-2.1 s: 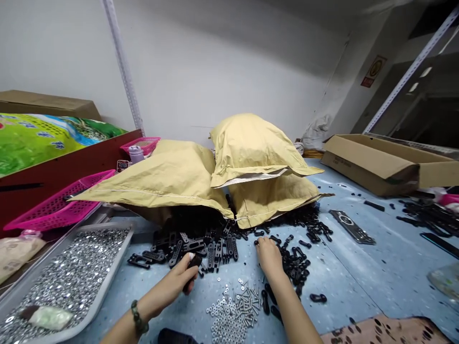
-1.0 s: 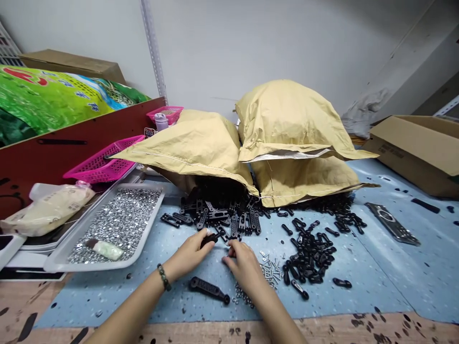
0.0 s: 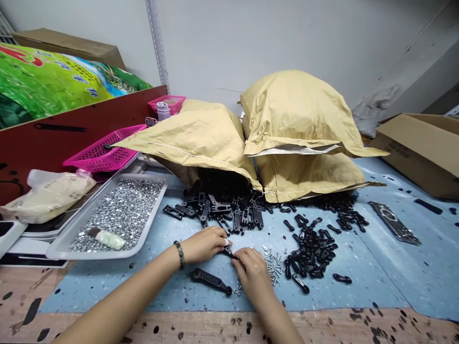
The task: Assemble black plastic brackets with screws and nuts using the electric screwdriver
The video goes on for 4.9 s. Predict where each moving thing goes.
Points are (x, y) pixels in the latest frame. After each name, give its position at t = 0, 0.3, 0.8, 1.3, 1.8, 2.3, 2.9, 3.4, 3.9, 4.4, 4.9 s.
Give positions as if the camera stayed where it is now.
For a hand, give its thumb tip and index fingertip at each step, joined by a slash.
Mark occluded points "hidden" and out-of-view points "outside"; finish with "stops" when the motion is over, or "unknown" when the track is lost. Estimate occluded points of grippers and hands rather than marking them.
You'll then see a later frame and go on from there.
long black plastic bracket: (224, 248) (215, 268) stops
long black plastic bracket: (224, 226) (225, 227) (227, 230) (231, 238) (226, 247) (224, 260) (225, 266) stops
long black plastic bracket: hidden hidden hidden hidden (238, 221) (238, 221) (243, 230) (237, 222) (235, 228) (222, 235) (228, 244)
short black plastic link: (232, 255) (223, 275) stops
short black plastic link: hidden hidden (282, 225) (241, 238) (236, 252) (231, 268) stops
short black plastic link: hidden hidden hidden hidden hidden hidden hidden (249, 203) (248, 203) (235, 238) (241, 243)
left hand: (227, 247)/(233, 251) (215, 262)/(225, 256) (230, 234)/(230, 234) (234, 241)/(227, 244) (227, 248)/(230, 247) (224, 257)/(228, 258) (242, 237)/(243, 228) (243, 224)/(240, 222) (240, 237)/(234, 221) (227, 241)/(228, 240) (234, 249)/(226, 253)
right hand: (237, 259)/(233, 257) (229, 237)/(228, 229) (283, 223)/(277, 220) (243, 242)/(239, 236) (237, 263)/(240, 257) (243, 228)/(247, 224) (286, 210)/(282, 204) (252, 204)/(247, 199) (246, 207)/(240, 202) (239, 241)/(236, 238) (240, 245)/(239, 241)

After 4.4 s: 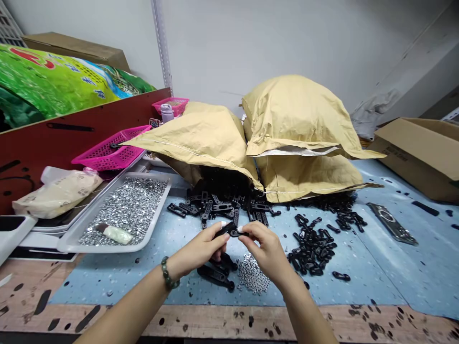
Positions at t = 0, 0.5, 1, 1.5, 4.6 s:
long black plastic bracket: (225, 230) (231, 240) (223, 230) (233, 238) hidden
short black plastic link: (239, 233) (244, 238) (235, 228) (247, 241) hidden
left hand: (231, 236)/(232, 236) (237, 244)/(229, 247) (231, 233)/(227, 234) (239, 242)/(238, 242) (232, 214)/(233, 215)
right hand: (243, 236)/(239, 233) (243, 240)/(242, 236) (241, 244)/(239, 236) (246, 243)/(242, 239) (288, 244)/(283, 238)

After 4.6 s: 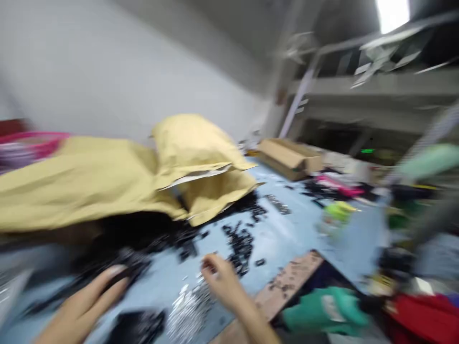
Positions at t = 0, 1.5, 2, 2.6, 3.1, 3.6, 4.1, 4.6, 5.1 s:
long black plastic bracket: (123, 274) (152, 312) (142, 315) (135, 312) (134, 314) (132, 316) (130, 318) (131, 316) hidden
left hand: (138, 271)/(143, 271) (143, 307)/(154, 297) (140, 313)/(148, 292) (197, 275)/(201, 277) unknown
right hand: (205, 269)/(202, 264) (170, 311)/(165, 295) (202, 283)/(193, 278) (207, 278)/(202, 279) unknown

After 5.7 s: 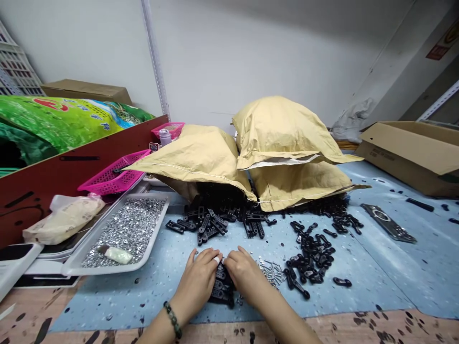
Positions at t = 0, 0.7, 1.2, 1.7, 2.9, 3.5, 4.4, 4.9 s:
long black plastic bracket: (220, 299) (220, 299) (220, 299) (220, 299) (220, 299) (210, 295) (224, 294) (224, 294)
left hand: (213, 266)/(226, 256) (264, 262)/(266, 270) (269, 264)/(273, 266) (206, 257)/(206, 262) (218, 282)/(221, 289) (210, 295)/(215, 267) (213, 290)/(217, 301) (215, 290)/(218, 295)
right hand: (230, 261)/(225, 265) (276, 260)/(270, 265) (288, 265)/(288, 269) (239, 276)/(235, 279) (264, 271)/(261, 275) (226, 294)/(221, 298) unknown

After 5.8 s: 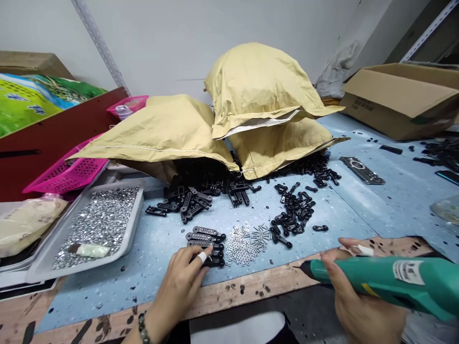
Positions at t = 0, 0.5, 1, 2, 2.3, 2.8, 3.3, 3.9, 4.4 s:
green electric screwdriver: (384, 279) (274, 212) (263, 220) (269, 213) (259, 205) (243, 200) (242, 212) (246, 217) (250, 221)
left hand: (203, 264)/(211, 245) (209, 264)/(204, 228) (210, 267)/(204, 230) (213, 232)/(213, 238) (213, 271)/(207, 222) (214, 266)/(208, 229) stops
right hand: (331, 256)/(342, 240) (232, 211)/(237, 203) (214, 220)/(214, 213) (218, 213)/(218, 208) (212, 210)/(213, 203) (201, 210)/(205, 207) (193, 221)/(196, 218) unknown

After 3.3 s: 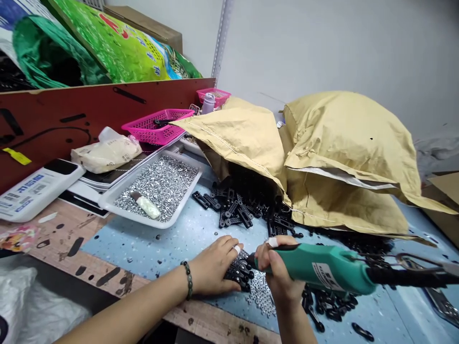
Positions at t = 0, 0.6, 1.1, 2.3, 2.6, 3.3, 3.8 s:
green electric screwdriver: (316, 267) (321, 276) (326, 285) (329, 289) (330, 290) outside outside
long black plastic bracket: (237, 280) (237, 280) (237, 280) (237, 280) (237, 280) (237, 280) (234, 298)
left hand: (240, 294)/(245, 249) (242, 294)/(246, 250) (242, 294)/(245, 248) (242, 294)/(245, 249) (242, 294)/(245, 249) (246, 302)/(245, 244) (226, 296)/(232, 285)

